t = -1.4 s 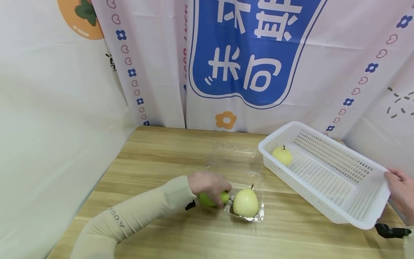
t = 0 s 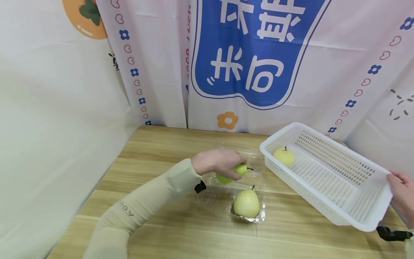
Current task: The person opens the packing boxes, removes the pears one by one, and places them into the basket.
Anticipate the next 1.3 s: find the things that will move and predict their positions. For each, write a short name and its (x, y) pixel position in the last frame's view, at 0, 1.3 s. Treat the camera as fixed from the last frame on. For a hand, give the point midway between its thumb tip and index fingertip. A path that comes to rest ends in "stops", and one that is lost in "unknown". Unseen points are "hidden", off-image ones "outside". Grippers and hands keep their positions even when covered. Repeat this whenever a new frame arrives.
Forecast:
green pear: (231, 173) (259, 156)
left hand: (234, 174) (265, 152)

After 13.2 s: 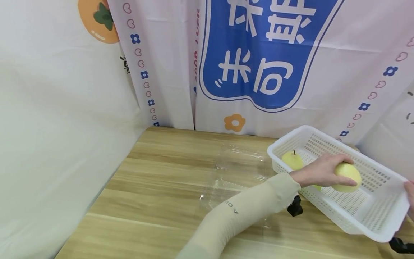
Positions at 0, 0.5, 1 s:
left hand: (349, 172) (350, 182) unknown

